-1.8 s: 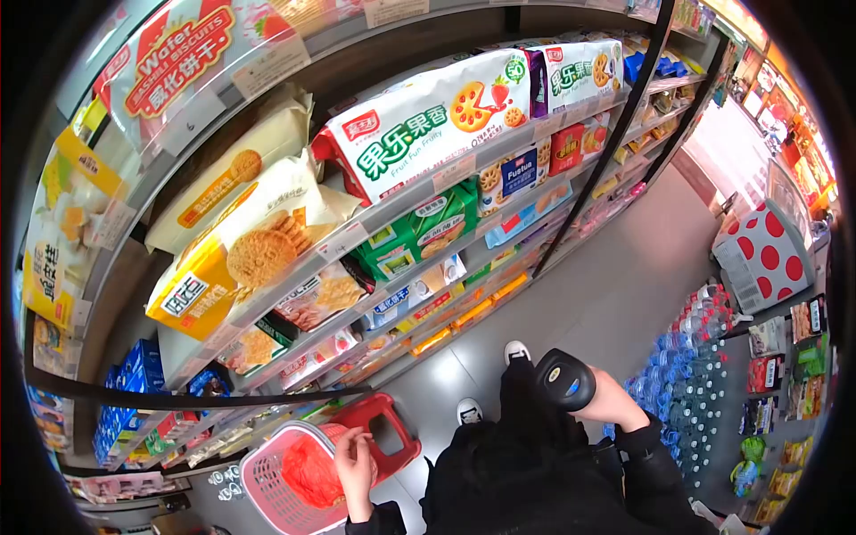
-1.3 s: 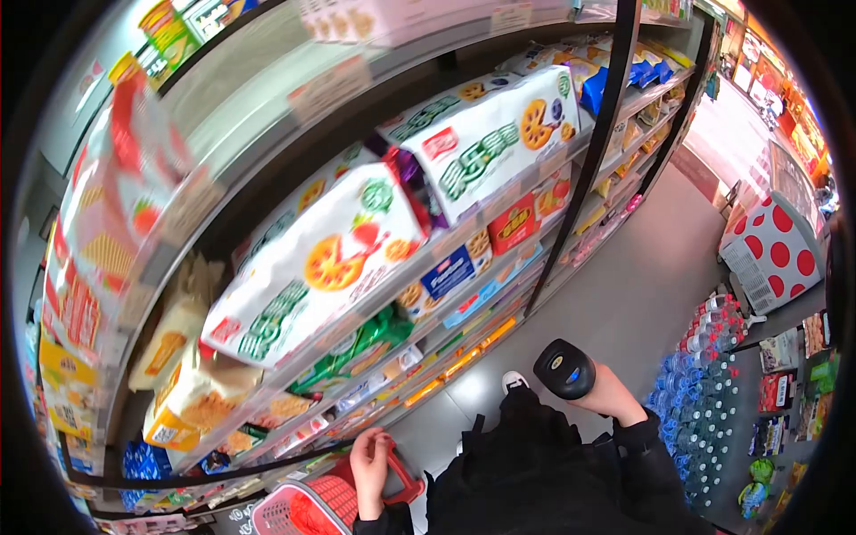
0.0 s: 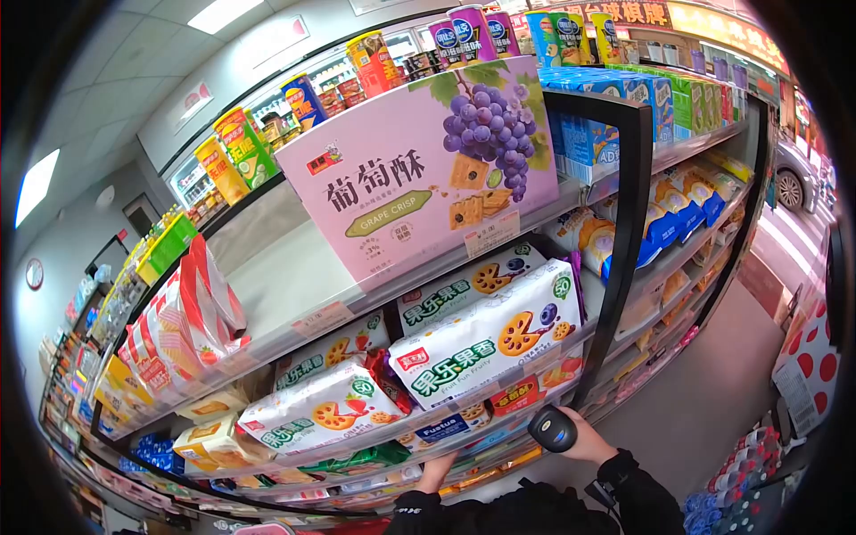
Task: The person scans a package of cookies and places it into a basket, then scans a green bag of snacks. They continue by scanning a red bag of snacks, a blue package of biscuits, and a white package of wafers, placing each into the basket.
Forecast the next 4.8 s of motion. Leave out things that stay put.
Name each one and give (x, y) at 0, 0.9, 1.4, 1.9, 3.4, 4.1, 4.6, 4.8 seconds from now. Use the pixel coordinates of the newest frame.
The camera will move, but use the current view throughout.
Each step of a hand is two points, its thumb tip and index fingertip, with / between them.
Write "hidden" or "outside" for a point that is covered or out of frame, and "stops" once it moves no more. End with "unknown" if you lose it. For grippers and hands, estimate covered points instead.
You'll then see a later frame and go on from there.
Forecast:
black handheld barcode scanner: (552, 428) (545, 416) (547, 414) (540, 433) outside outside outside outside
light blue Garden wafer package: (490, 439) (489, 446) (494, 447) (492, 450) outside outside outside outside
left hand: (458, 443)/(453, 433) (446, 460)/(443, 451) (458, 449)/(457, 443) (456, 457)/(454, 450) outside outside outside outside
right hand: (549, 448)/(544, 423) (539, 428)/(537, 400) (537, 425)/(537, 401) (538, 451)/(532, 429) outside outside outside outside

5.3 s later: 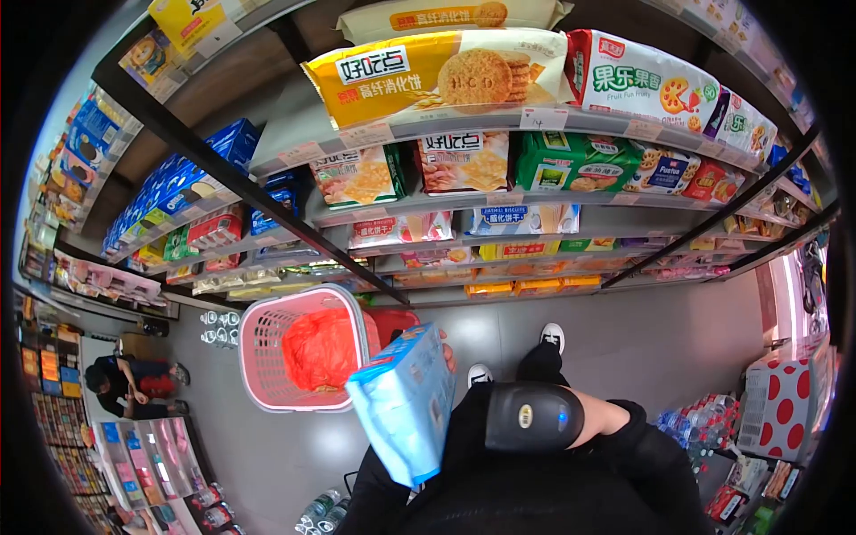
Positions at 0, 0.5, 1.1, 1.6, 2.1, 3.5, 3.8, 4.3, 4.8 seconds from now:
black handheld barcode scanner: (532, 417) (568, 389) (638, 343) (601, 338) (425, 322) (382, 320) (393, 324) (391, 326) (508, 316)
light blue Garden wafer package: (405, 401) (476, 396) (545, 372) (505, 370) (346, 369) (314, 338) (328, 347) (317, 343) (324, 346)
left hand: (405, 343)/(444, 337) (408, 375)/(434, 374) (477, 377)/(486, 378) (439, 386)/(445, 386) (296, 402)/(302, 385) (291, 354)/(292, 344) (301, 360)/(300, 354) (304, 353)/(302, 347) (389, 339)/(384, 325)
right hand: (539, 454)/(513, 410) (568, 427)/(542, 378) (635, 378)/(624, 337) (605, 372)/(586, 332) (430, 362)/(416, 321) (377, 348)/(380, 333) (387, 353)/(390, 337) (389, 359)/(388, 334) (513, 351)/(501, 314)

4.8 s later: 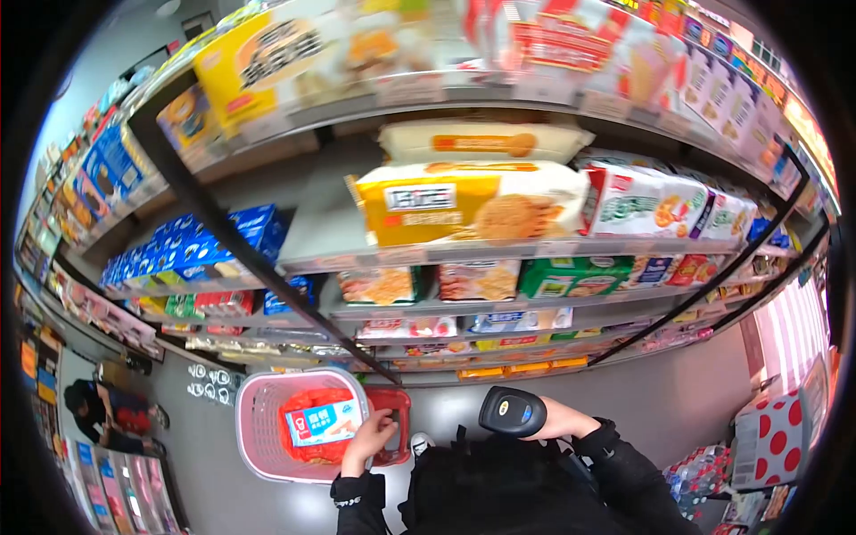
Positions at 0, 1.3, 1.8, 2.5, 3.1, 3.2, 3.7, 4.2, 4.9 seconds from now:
black handheld barcode scanner: (512, 412) (629, 395) (628, 394) (627, 393) (641, 400) (651, 403) (653, 425) (636, 423) (625, 426)
dark blue and white wafer package: (522, 321) (522, 321) (524, 331) (506, 342) (523, 402) (518, 397) (505, 416) (521, 405) (509, 410)
left hand: (396, 426)/(391, 412) (470, 320)/(467, 318) (502, 321)/(494, 316) (485, 349)/(481, 340) (502, 417)/(490, 391) (495, 404)/(482, 387) (525, 382)/(542, 383) (556, 363)/(566, 366) (541, 369)/(553, 368)
right hand: (517, 441)/(506, 410) (630, 413)/(624, 398) unknown

